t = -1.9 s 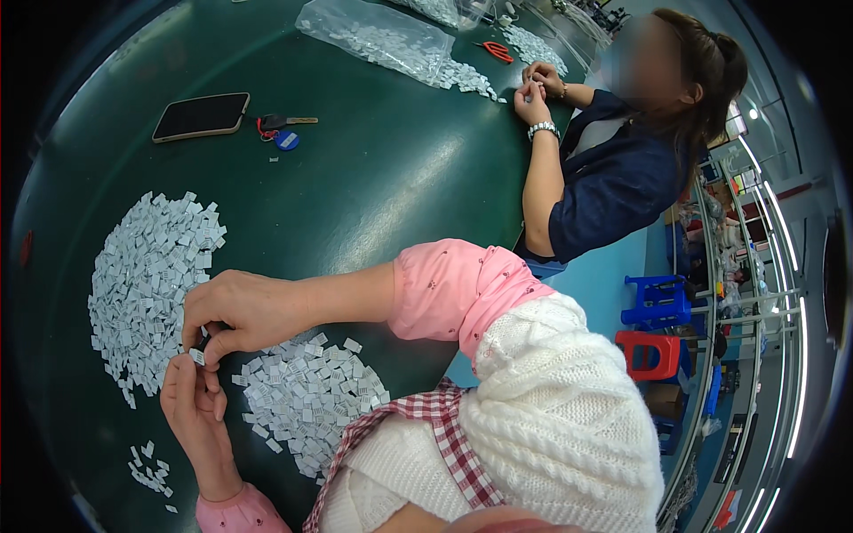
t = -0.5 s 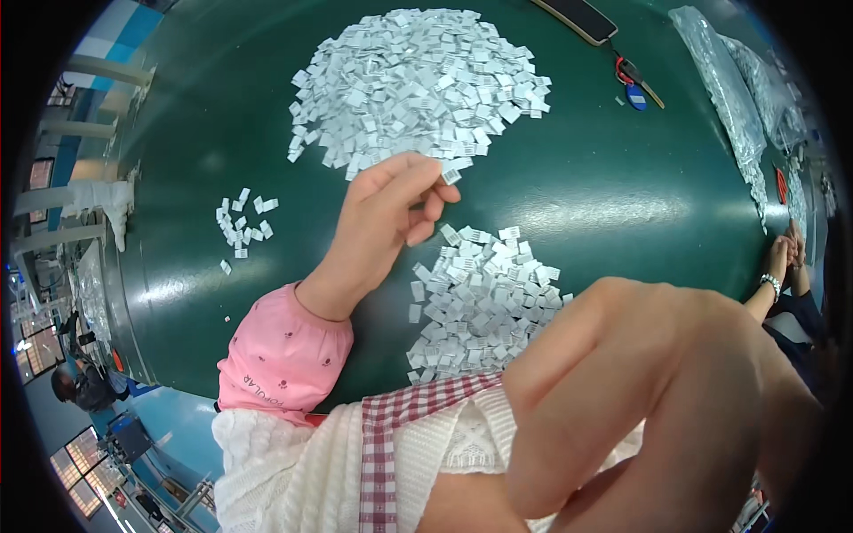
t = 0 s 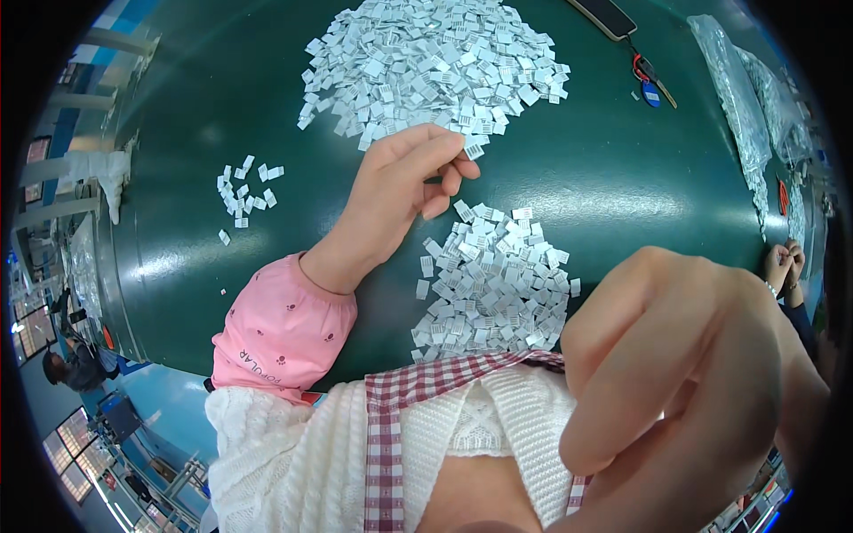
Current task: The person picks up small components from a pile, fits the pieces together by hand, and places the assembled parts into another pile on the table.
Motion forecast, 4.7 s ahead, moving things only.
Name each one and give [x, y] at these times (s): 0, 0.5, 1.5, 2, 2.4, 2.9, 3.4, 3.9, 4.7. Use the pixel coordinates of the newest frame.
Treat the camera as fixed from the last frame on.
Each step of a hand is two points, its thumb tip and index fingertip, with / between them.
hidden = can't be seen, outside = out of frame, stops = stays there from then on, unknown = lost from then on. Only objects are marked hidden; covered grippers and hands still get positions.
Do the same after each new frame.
small white ribbed component: hidden hidden hidden hidden hidden [556, 97] [551, 106] [542, 108] [469, 157]
left hand: [455, 141]/[466, 155] [456, 142]/[467, 156] [455, 146]/[470, 159] [463, 157]/[474, 164] [483, 202]/[488, 195] [488, 221]/[495, 218] [490, 224]/[497, 223] [487, 207]/[493, 205] [459, 139]/[474, 157]
right hand: [588, 281]/[580, 251] [580, 298]/[565, 284] [576, 88]/[565, 79] [581, 89]/[571, 79] [580, 95]/[573, 84] [570, 106]/[562, 89] [566, 111]/[562, 101] [562, 115]/[564, 113] [487, 152]/[485, 140]

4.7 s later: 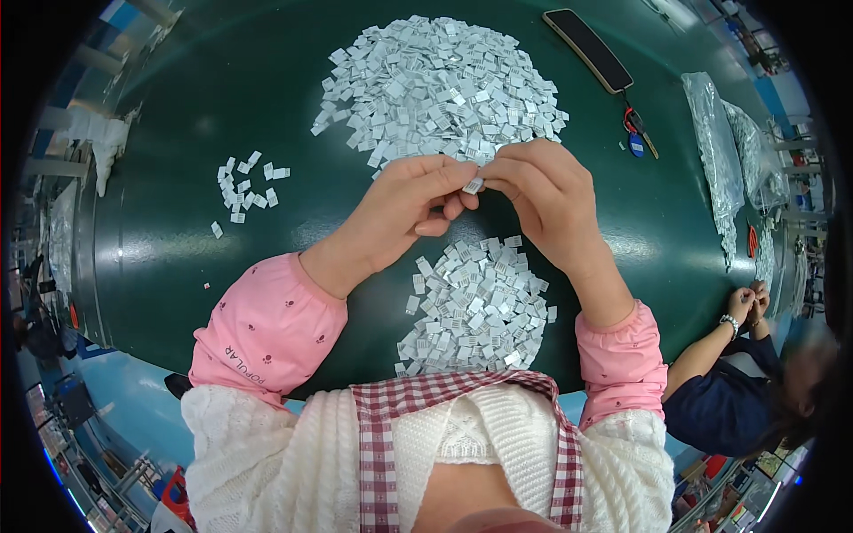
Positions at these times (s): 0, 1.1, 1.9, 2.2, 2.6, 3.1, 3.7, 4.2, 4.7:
small white ribbed component: [473, 185] [509, 262] hidden hidden hidden hidden hidden hidden hidden
small white ribbed component: hidden hidden [525, 142] [508, 151] [488, 184] [480, 197] [471, 213] [479, 177] [481, 175]
left hand: [468, 168]/[477, 186] [462, 166]/[470, 188] [471, 178]/[475, 196] [472, 180]/[481, 177] [474, 182]/[481, 172] [475, 183]/[478, 177] [470, 185]/[475, 177] [473, 182]/[482, 172] [469, 176]/[484, 158]
right hand: [490, 183]/[492, 172] [512, 243]/[503, 223] [541, 146]/[540, 140] [522, 152]/[519, 161] [499, 180]/[497, 187] [503, 192]/[499, 189] [491, 229]/[484, 221] [495, 190]/[492, 178] [492, 187]/[493, 167]

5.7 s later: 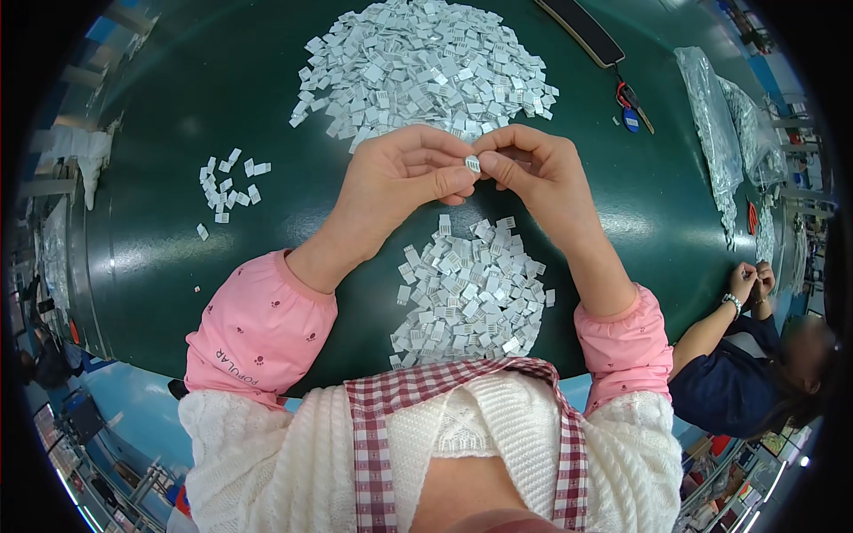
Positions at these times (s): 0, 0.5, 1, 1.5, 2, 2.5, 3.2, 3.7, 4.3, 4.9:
small white ribbed component: [473, 164] [480, 207] hidden hidden hidden hidden hidden hidden hidden hidden
pile of small white components: [471, 292] [471, 292] [471, 292] [465, 290] [474, 275] [468, 286] stops
small white ribbed component: hidden hidden hidden hidden hidden hidden [364, 172] [362, 165] [372, 162] [447, 164]
left hand: [464, 182]/[468, 151] [468, 220]/[482, 191] [475, 228]/[490, 197] [381, 374]/[403, 324] [458, 349]/[484, 286] [481, 285]/[488, 202] [364, 178]/[363, 156] [343, 153]/[338, 143] [364, 172]/[369, 151] [431, 167]/[435, 143]
right hand: [484, 161]/[475, 154] [513, 191]/[501, 182] [536, 323]/[533, 282] [473, 381]/[478, 324] [468, 359]/[485, 274] [471, 289]/[488, 203] [464, 178]/[447, 161] [473, 168]/[460, 153] [464, 172]/[453, 159] [453, 185]/[443, 152]

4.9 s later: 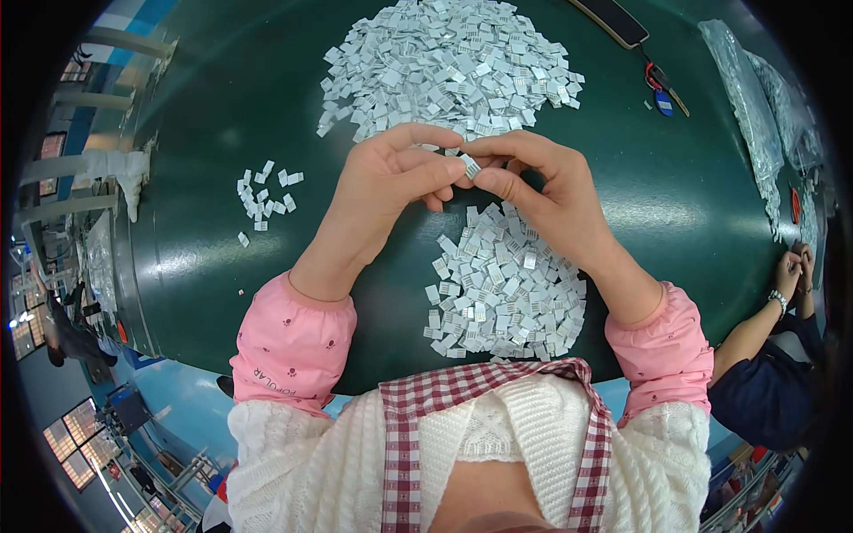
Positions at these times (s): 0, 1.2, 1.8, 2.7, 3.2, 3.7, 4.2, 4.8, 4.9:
small white ribbed component: hidden [420, 173] [446, 184] [471, 182] [476, 179] [475, 187] [471, 206] hidden hidden
left hand: [454, 169]/[458, 144] [407, 180]/[409, 164] [441, 188]/[447, 165] [461, 180]/[469, 152] [456, 172]/[462, 144] [460, 177]/[466, 155] [465, 199]/[467, 180] [487, 228]/[500, 210] [492, 240]/[507, 224]
right hand: [479, 185]/[467, 152] [503, 263]/[490, 236] [493, 214]/[484, 196] [485, 194]/[477, 173] [483, 201]/[489, 179] [472, 214]/[497, 198] [509, 189]/[518, 177] [530, 146]/[526, 134] [527, 147]/[525, 137]

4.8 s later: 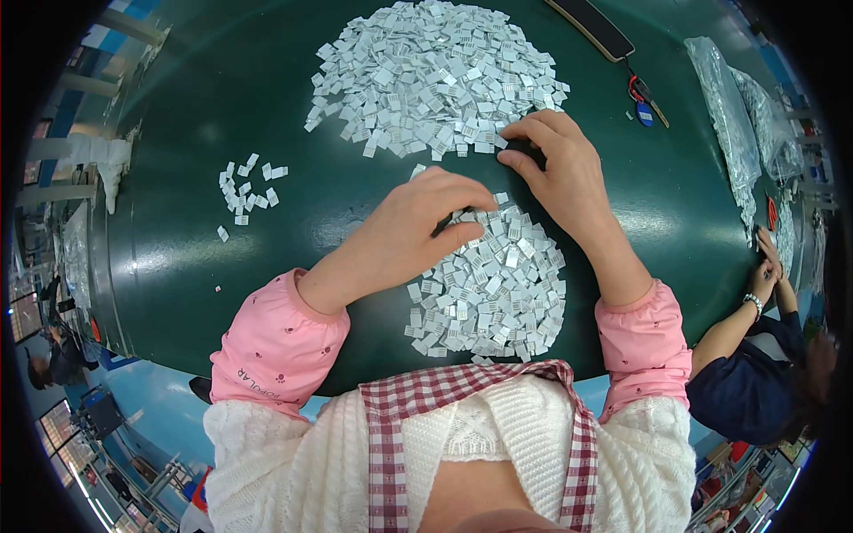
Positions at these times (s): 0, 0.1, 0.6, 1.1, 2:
small white ribbed component: [500, 141] [500, 141] [496, 144] [459, 185] [475, 174]
left hand: [470, 228]/[484, 210] [475, 240]/[490, 224] [456, 187]/[467, 171] [449, 172]/[460, 183] [447, 167]/[458, 176]
right hand: [514, 150]/[511, 138] [511, 151]/[510, 141] [516, 149]/[515, 145] [480, 186]/[473, 175] [482, 190]/[477, 168]

